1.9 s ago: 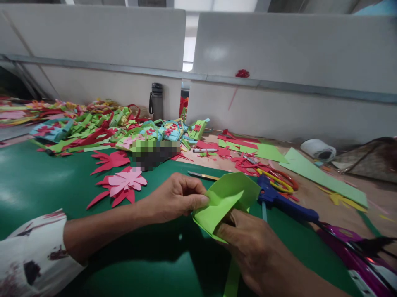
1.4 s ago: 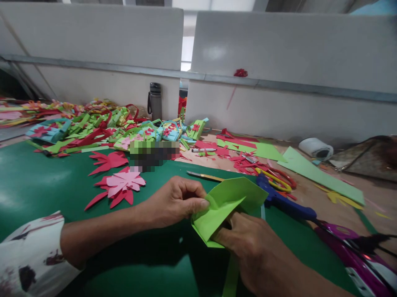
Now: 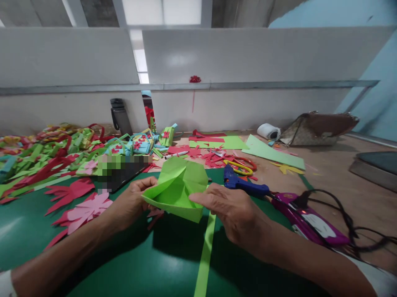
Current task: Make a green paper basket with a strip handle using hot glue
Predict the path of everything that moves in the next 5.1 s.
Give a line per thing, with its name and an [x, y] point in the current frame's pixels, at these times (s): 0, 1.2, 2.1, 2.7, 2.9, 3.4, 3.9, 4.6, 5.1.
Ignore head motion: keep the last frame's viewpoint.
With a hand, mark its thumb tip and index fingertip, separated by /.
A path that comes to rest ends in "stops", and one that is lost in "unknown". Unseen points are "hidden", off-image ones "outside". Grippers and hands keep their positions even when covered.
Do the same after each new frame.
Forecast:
folded green paper basket: [177, 190] [183, 192] [185, 195] [184, 198] [185, 195] [186, 191] [187, 196] [186, 188] [180, 186]
left hand: [170, 192]/[162, 196] [188, 215]/[184, 228] [192, 222]/[198, 232] [189, 223]/[195, 235] [198, 224]/[200, 231] [197, 219]/[202, 227] [196, 221]/[191, 239] [193, 215]/[199, 222] [176, 206]/[181, 213]
right hand: [215, 204]/[190, 201] [201, 201]/[204, 208] [202, 198]/[208, 208] [200, 201]/[209, 211] [201, 198]/[207, 208] [198, 203]/[205, 213] [200, 205]/[207, 215] [198, 199]/[206, 209] [200, 190]/[202, 195]

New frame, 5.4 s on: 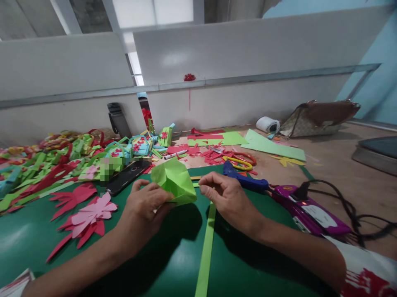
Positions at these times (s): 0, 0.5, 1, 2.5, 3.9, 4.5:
folded green paper basket: [174, 181] [169, 169] [172, 169] [167, 170] [166, 166] [165, 166]
long green paper strip: [208, 243] [208, 243] [201, 244] [193, 194] [189, 188] [185, 189]
left hand: [172, 200]/[172, 205] [165, 191]/[172, 193] [173, 190]/[174, 192] [158, 182]/[168, 186] [162, 192]/[169, 190] [164, 186]/[167, 185]
right hand: [201, 185]/[200, 189] [224, 178]/[226, 183] [215, 230]/[208, 233] [219, 208]/[204, 202] [212, 206]/[205, 198] [212, 205]/[225, 219]

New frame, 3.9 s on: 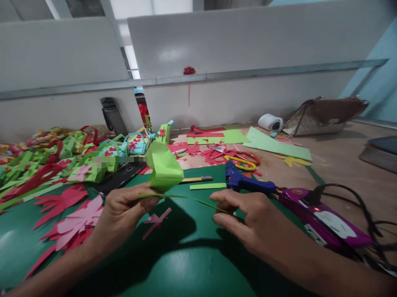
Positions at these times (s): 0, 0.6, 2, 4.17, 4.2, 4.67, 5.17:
folded green paper basket: [164, 168] [163, 168] [178, 176] [176, 175] [176, 176] [183, 183] [164, 181]
long green paper strip: [191, 199] [186, 200] [232, 164] [183, 149] [182, 149] [167, 152] [131, 153]
blue hot glue gun: [238, 180] [238, 180] [238, 180] [222, 139] [222, 140] [222, 140] [219, 199]
left hand: [159, 199]/[167, 196] [161, 192]/[165, 190] [180, 196]/[182, 193] [184, 193]/[181, 197] [186, 195]/[183, 199] [188, 196]/[185, 200] [164, 178]/[165, 180]
right hand: [216, 214]/[208, 205] [217, 213]/[232, 230] [199, 184]/[205, 200] [199, 163]/[201, 163] [195, 164]/[198, 164] [200, 159]/[204, 167] [214, 215]/[206, 190]

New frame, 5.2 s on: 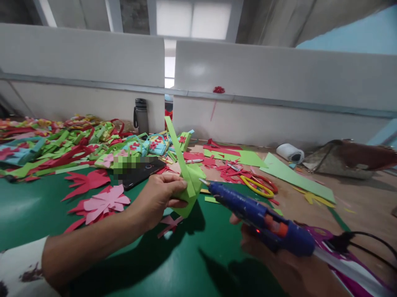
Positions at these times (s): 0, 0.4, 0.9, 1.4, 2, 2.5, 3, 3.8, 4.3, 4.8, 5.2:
folded green paper basket: [191, 186] [191, 187] [193, 188] [193, 187] [195, 189] [192, 186] [190, 184] [199, 185] [207, 188] [210, 191] [211, 192]
long green paper strip: [180, 156] [180, 157] [182, 155] [182, 154] [185, 155] [182, 153] [180, 153] [233, 166] [350, 174] [384, 208] [384, 209]
blue hot glue gun: [258, 217] [237, 227] [236, 227] [237, 226] [238, 226] [234, 231] [238, 195] stops
left hand: [192, 184]/[190, 186] [192, 185]/[189, 188] [193, 187]/[189, 192] [194, 188]/[191, 193] [195, 191]/[193, 197] [193, 187]/[190, 192] [191, 182]/[188, 186] [207, 217]/[206, 233] [205, 215]/[198, 214] [204, 216]/[190, 206] [206, 216]/[193, 210]
right hand: [243, 232]/[233, 206] [233, 244]/[223, 210] [236, 242]/[229, 205] unknown

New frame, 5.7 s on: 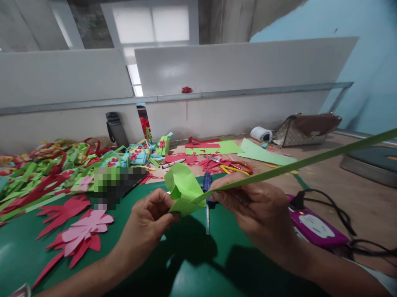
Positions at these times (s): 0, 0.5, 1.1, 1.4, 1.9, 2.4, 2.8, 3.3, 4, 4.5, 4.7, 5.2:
folded green paper basket: [184, 190] [186, 189] [189, 192] [189, 192] [187, 192] [187, 190] [188, 190] [190, 192] [192, 195] stops
long green paper strip: [288, 168] [290, 156] [298, 165] [300, 177] [294, 188] [296, 193] [295, 195] [298, 199] [294, 188] [292, 204] [293, 208] [292, 212]
left hand: [183, 214]/[170, 212] [184, 215]/[172, 214] [187, 217]/[175, 216] [187, 217]/[175, 217] [186, 216]/[173, 215] [183, 214]/[171, 215] [184, 215]/[172, 216] [189, 218]/[178, 219] [195, 215]/[199, 212] [196, 214]/[200, 211] [197, 215]/[201, 215] [196, 215]/[200, 217]
right hand: [215, 188]/[211, 195] [210, 197]/[209, 202] [211, 194]/[211, 202] [214, 193]/[211, 200] [212, 194]/[211, 200] [214, 196]/[214, 202] [211, 198]/[211, 205] [210, 201]/[210, 208] [208, 199]/[206, 205] [206, 196]/[205, 204] [205, 197]/[205, 205] [203, 198]/[204, 207]

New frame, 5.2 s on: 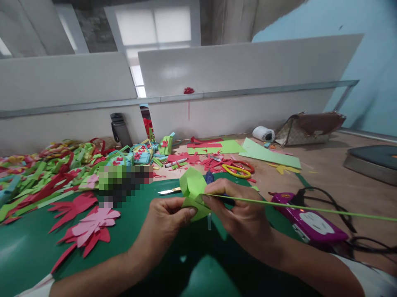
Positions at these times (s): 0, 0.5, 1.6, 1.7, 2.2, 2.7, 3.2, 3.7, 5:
folded green paper basket: [194, 193] [190, 192] [193, 225] [193, 227] [196, 222] [196, 224] [195, 228] [190, 224] [187, 234]
long green paper strip: [288, 206] [284, 193] [212, 153] [218, 150] [222, 146] [229, 140] [230, 139] [234, 136] [204, 248]
left hand: [199, 210]/[202, 213] [199, 206]/[199, 213] [203, 202]/[199, 213] [204, 204]/[200, 215] [210, 225]/[210, 215] [203, 202]/[202, 213] [204, 203]/[200, 214] [202, 199]/[198, 209] [197, 196]/[199, 207]
right hand: [205, 194]/[206, 202] [205, 194]/[204, 200] [201, 183]/[200, 198] [201, 183]/[203, 198] [203, 183]/[204, 195] [204, 185]/[205, 198] [204, 187]/[203, 198] [200, 193]/[194, 199] [207, 199]/[194, 195]

